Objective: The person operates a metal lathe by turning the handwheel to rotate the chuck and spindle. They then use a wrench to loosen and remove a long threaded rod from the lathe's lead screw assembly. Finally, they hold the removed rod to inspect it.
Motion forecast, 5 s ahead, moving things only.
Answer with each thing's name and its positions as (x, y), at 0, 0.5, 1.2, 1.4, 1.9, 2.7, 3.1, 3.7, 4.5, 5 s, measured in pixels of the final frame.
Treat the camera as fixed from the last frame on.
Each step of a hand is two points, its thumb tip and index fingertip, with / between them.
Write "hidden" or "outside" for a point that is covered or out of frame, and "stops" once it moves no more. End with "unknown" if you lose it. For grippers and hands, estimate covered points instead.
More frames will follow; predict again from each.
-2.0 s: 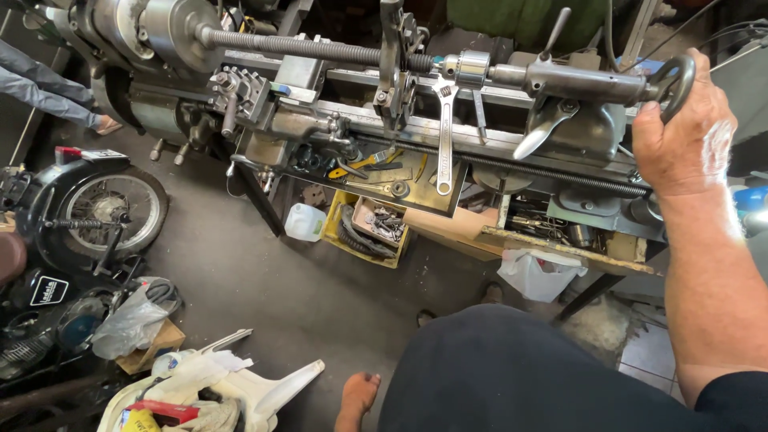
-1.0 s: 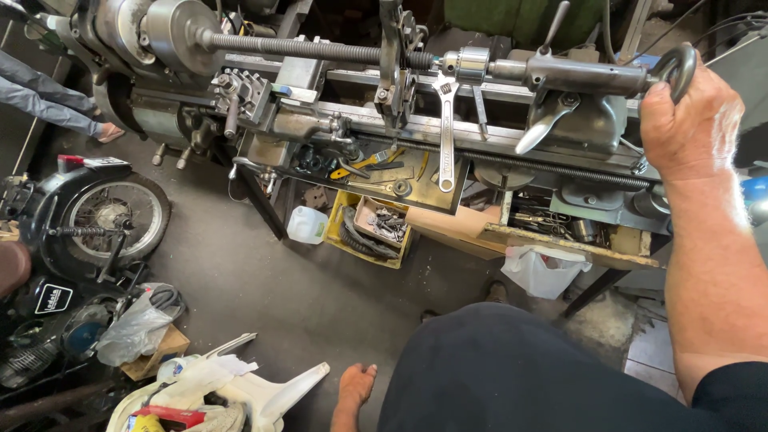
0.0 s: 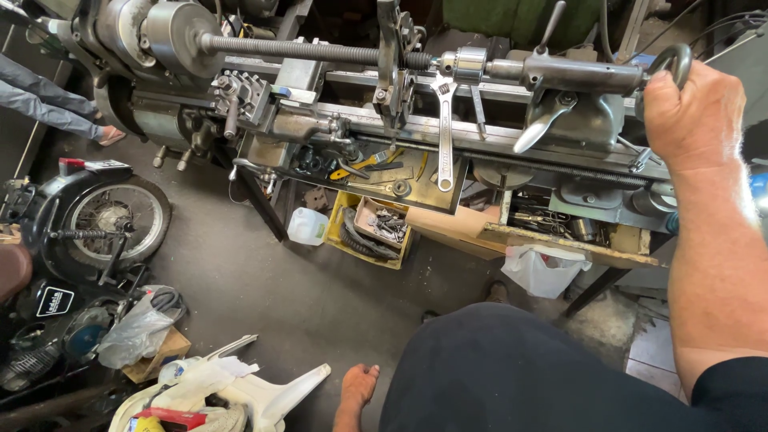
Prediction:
left hand: (378, 365)/(372, 376) (378, 365)/(373, 377) (377, 365)/(371, 379) (378, 366)/(372, 378) (380, 367)/(374, 377) (388, 380)/(382, 388) (380, 393)/(377, 405) (415, 390)/(409, 398) (424, 391)/(417, 401) (423, 390)/(417, 399)
right hand: (663, 76)/(675, 106) (669, 70)/(679, 107) (671, 65)/(685, 99) stops

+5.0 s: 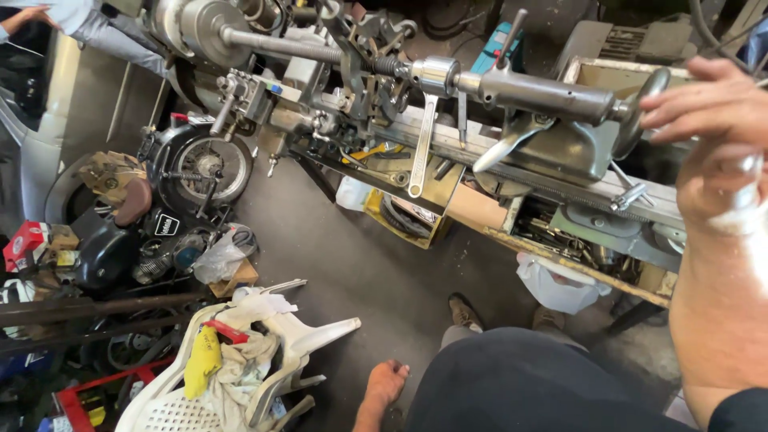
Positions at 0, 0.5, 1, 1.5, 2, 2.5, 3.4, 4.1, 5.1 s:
metal tailstock handwheel: (641, 112) (642, 114) (641, 119) (635, 114) (638, 107) (643, 109) (669, 97) (681, 85) (669, 89)
left hand: (408, 366)/(403, 372) (411, 365)/(405, 371) (414, 359)/(408, 365) (416, 355)/(408, 362) (417, 357)/(409, 366) (412, 358)/(407, 364) (408, 360)/(404, 364) (409, 358)/(404, 365) (359, 104)/(346, 93)
right hand: (751, 157)/(661, 144) (735, 69)/outside (730, 167)/(664, 78) (707, 143)/(717, 49) (599, 137)/(654, 35) (615, 116)/(647, 73) (648, 108)/(660, 64) (665, 88)/(672, 54) (657, 76)/(662, 58)

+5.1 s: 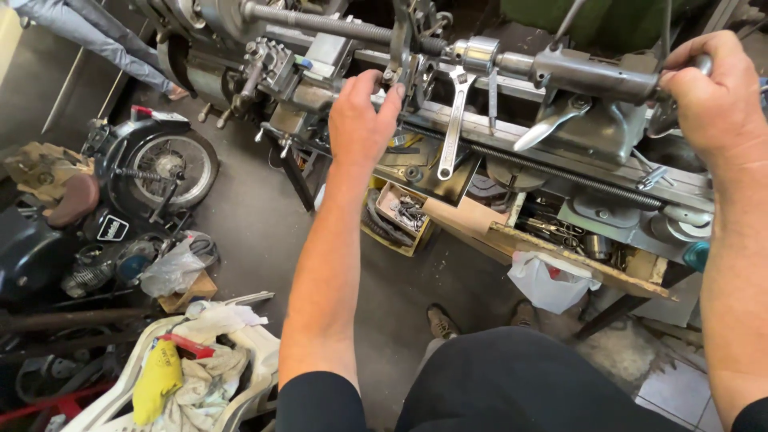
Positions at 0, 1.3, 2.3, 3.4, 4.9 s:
metal tailstock handwheel: (679, 91) (668, 101) (669, 103) (669, 106) (675, 97)
right hand: (670, 79)/(673, 65) (673, 77)/(662, 74) (667, 76)/(654, 82) (666, 77)/(661, 90) (728, 34)/(720, 38)

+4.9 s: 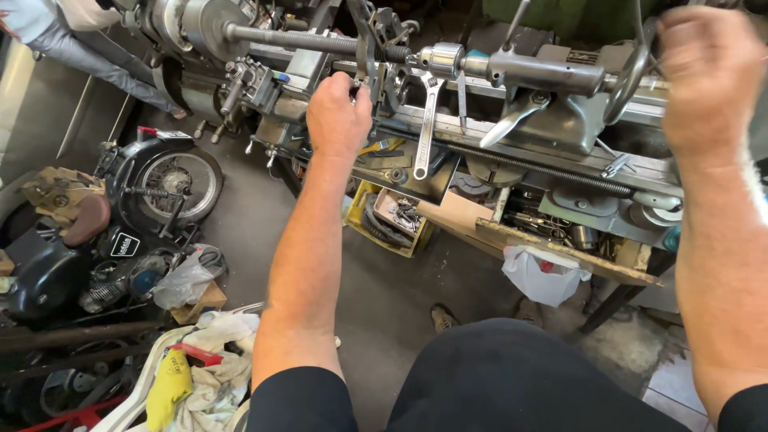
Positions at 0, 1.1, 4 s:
left hand: (365, 88)/(354, 96) (369, 117)/(360, 110) (243, 199)/(241, 215)
right hand: (671, 17)/(666, 21) (551, 232)/(559, 255) (495, 278)/(496, 273)

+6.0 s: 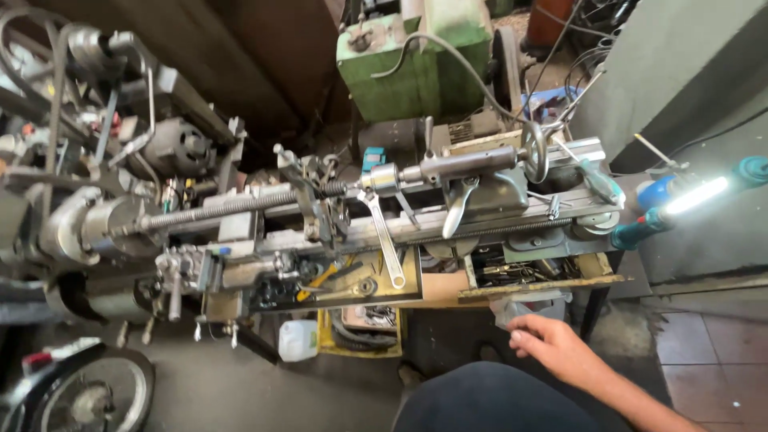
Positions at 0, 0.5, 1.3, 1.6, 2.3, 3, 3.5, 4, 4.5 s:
silver adjustable wrench: (383, 238) (383, 238) (383, 238) (383, 238) (383, 238) (383, 238) (372, 221) (399, 265) (343, 303)
left hand: (362, 409)/(354, 421) outside (353, 398)/(348, 397) (299, 335)/(285, 305) (48, 261)/(91, 233) (220, 206)/(213, 214) (218, 211)/(216, 209) (227, 207)/(225, 200) (224, 208)/(225, 201)
right hand: (516, 337)/(506, 333) (506, 315)/(495, 309) (473, 206)/(434, 227) (471, 201)/(439, 222) (498, 229)/(479, 234) (475, 261)/(420, 258) (359, 251)/(380, 237) (381, 290)/(394, 272) (309, 269)/(315, 287)

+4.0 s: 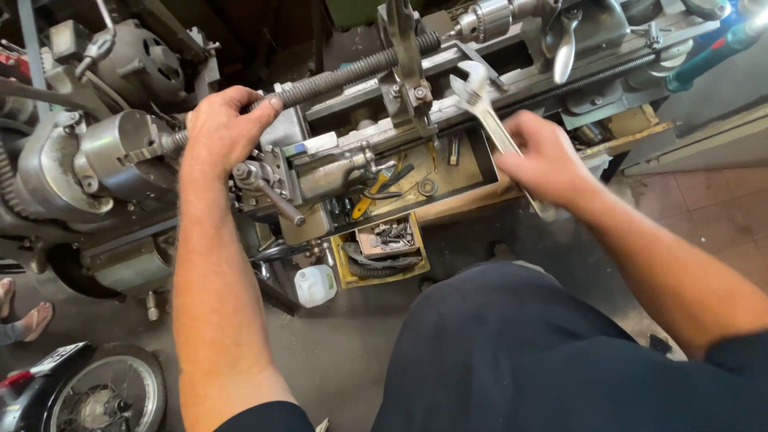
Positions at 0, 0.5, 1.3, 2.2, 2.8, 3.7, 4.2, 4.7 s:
silver adjustable wrench: (502, 137) (478, 175) (490, 169) (457, 177) (456, 179) (487, 126) (441, 93) (467, 86)
left hand: (280, 103)/(266, 100) (279, 103)/(267, 100) (281, 98)/(272, 101) (284, 99)/(272, 98) (285, 95)/(274, 94) (344, 106)/(334, 103) (415, 114)/(412, 108) (421, 69)/(386, 85)
right hand: (495, 164)/(502, 143) (444, 137)/(447, 161) (437, 117)/(450, 151) (430, 123)/(427, 154) (428, 117)/(427, 153) (484, 143)/(490, 128) (447, 103)/(451, 89) (448, 124)/(446, 95)

